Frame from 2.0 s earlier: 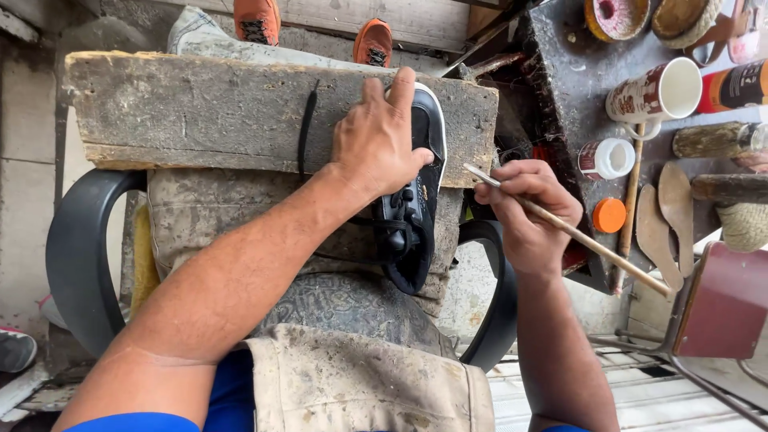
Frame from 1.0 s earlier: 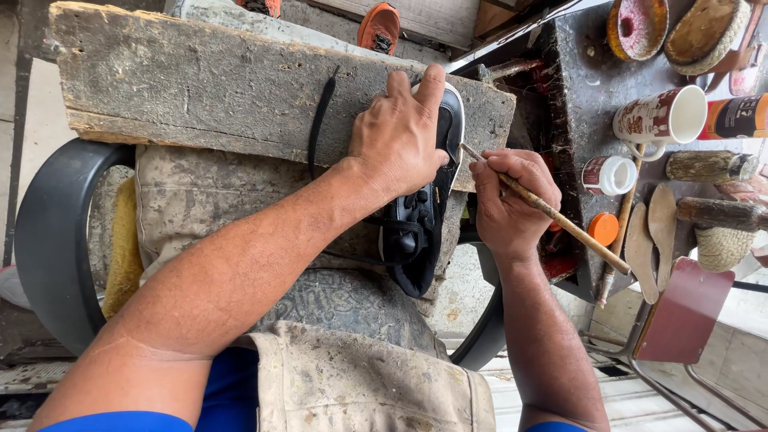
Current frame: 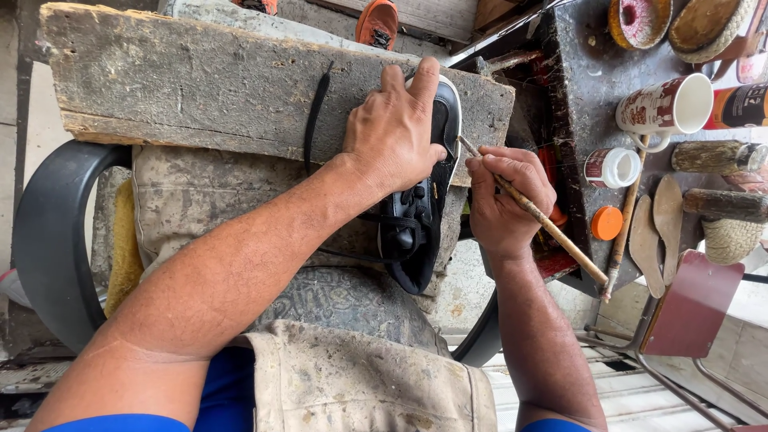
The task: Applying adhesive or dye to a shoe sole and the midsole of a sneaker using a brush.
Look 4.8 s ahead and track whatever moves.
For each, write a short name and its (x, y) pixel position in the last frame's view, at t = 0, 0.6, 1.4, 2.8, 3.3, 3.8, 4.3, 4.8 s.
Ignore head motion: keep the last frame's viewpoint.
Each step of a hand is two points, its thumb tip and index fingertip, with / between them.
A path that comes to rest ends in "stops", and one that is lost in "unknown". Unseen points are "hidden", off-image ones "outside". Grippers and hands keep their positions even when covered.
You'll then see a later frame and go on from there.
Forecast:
black sneaker with white sole: (419, 187) (419, 187) (421, 187) (420, 187) (402, 262) (399, 275) (393, 263) (396, 266)
thin wooden-handled brush: (534, 211) (547, 214) (547, 212) (537, 220) (517, 180) (520, 191) (501, 203) (510, 202)
left hand: (448, 157)/(430, 62) (445, 155)/(429, 62) (446, 156)/(430, 69) (447, 157)/(430, 63) (456, 236)/(448, 115) (464, 252)/(438, 119) (448, 251)/(422, 114) (442, 252)/(431, 111)
right hand: (473, 156)/(483, 167) (477, 169)/(486, 183) (478, 170)/(484, 184) (480, 168)/(486, 184) (484, 204)/(453, 200) (479, 217)/(449, 216) (466, 227)/(433, 204) (486, 223)/(452, 219)

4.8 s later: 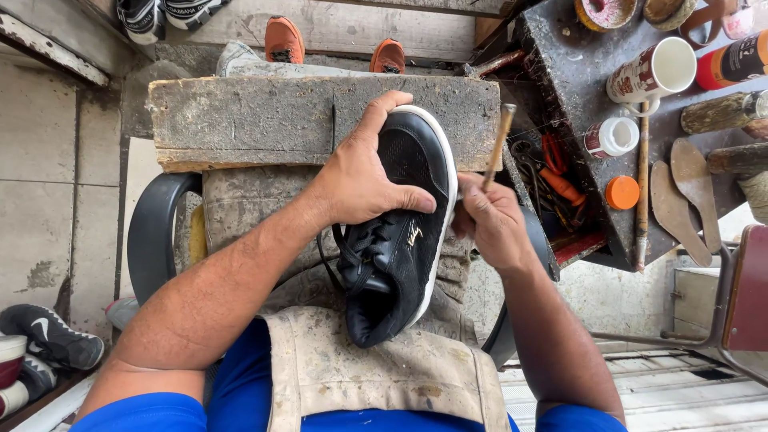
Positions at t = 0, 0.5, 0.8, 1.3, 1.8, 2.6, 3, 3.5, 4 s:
black sneaker with white sole: (397, 224) (437, 145) (446, 129) (438, 134) (435, 138) (425, 143) stops
thin wooden-handled brush: (492, 166) (706, 221) (752, 217) (707, 146) (732, 161) (589, 149) (552, 148) (541, 145) (528, 153)
left hand: (432, 207)/(407, 98) (453, 126)/(414, 44) (473, 183)/(493, 125) (454, 186)/(468, 183) (446, 186)/(465, 178) (448, 182)/(449, 180) stops
right hand: (473, 185)/(447, 190) (655, 180)/(633, 185) (673, 185)/(681, 175) (657, 136)/(660, 131) (684, 145)/(696, 143) (514, 140)/(527, 136) (484, 130)/(496, 131) (478, 124)/(486, 128) (473, 125)/(478, 130)

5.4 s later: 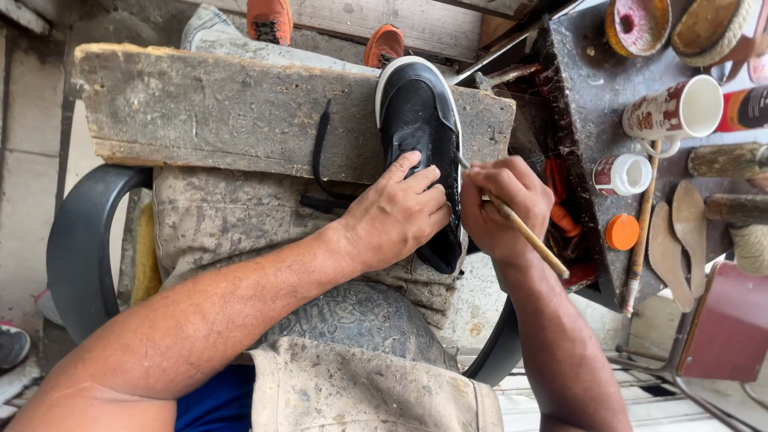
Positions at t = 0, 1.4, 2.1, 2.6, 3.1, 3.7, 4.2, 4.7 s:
black sneaker with white sole: (421, 162) (427, 163) (428, 162) (427, 164) (429, 165) (444, 160) (435, 152) (424, 156)
thin wooden-handled brush: (512, 216) (567, 196) (571, 185) (570, 188) (566, 198) (744, 219) (756, 223) (702, 222)
left hand: (442, 210)/(445, 206) (446, 213)/(451, 208) (448, 215)/(453, 209) (447, 215)/(453, 209) (448, 215)/(453, 210) (467, 223)/(477, 214) (462, 221)/(477, 210) (462, 219)/(457, 215)
right hand: (471, 168)/(469, 178) (489, 173)/(498, 178) (493, 168)/(502, 174) (493, 168)/(504, 173) (495, 193)/(497, 200) (687, 196)/(692, 192) (690, 195)/(709, 196) (719, 202)/(702, 198)

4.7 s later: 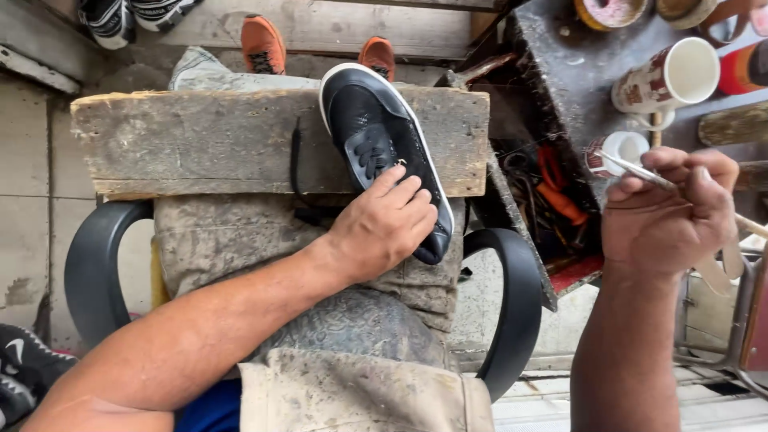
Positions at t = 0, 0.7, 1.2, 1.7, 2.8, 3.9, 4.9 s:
thin wooden-handled brush: (690, 194) (548, 191) (533, 197) (510, 198) (544, 199) (558, 202) (508, 206)
right hand: (705, 171)/(686, 169) (464, 178)/(478, 178) (456, 183)/(459, 191) (445, 168)/(443, 181) (461, 186)/(469, 189) (476, 179)/(478, 189) (451, 186)/(449, 197)

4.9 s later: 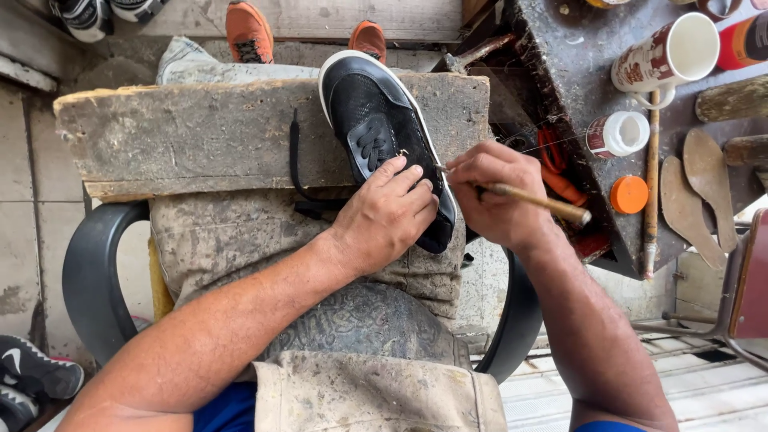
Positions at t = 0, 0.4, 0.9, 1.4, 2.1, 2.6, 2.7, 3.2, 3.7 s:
black sneaker with white sole: (385, 149) (390, 148) (396, 143) (322, 129) (302, 128) (155, 109) (113, 97) (107, 47) outside
thin wooden-handled brush: (514, 193) (496, 163) (720, 247) (674, 195) (657, 182) (657, 182) (657, 182) (657, 182) hidden
worn wooden board: (278, 134) (278, 134) (278, 134) (278, 134) (278, 134) (295, 144) (316, 141) (313, 0) outside
left hand: (435, 205)/(434, 201) (434, 204)/(434, 200) (436, 203)/(437, 199) (329, 185)/(363, 171) (355, 228)/(319, 203) (222, 249)/(168, 217) (187, 248)/(122, 215) (126, 176)/(91, 113) (217, 45)/outside
right hand: (454, 175)/(452, 186) (438, 132)/(435, 147) (622, 262)/(639, 239) (661, 243)/(673, 216) (425, 233)/(410, 155) (342, 101)/(372, 82) (342, 93)/(377, 73) outside outside

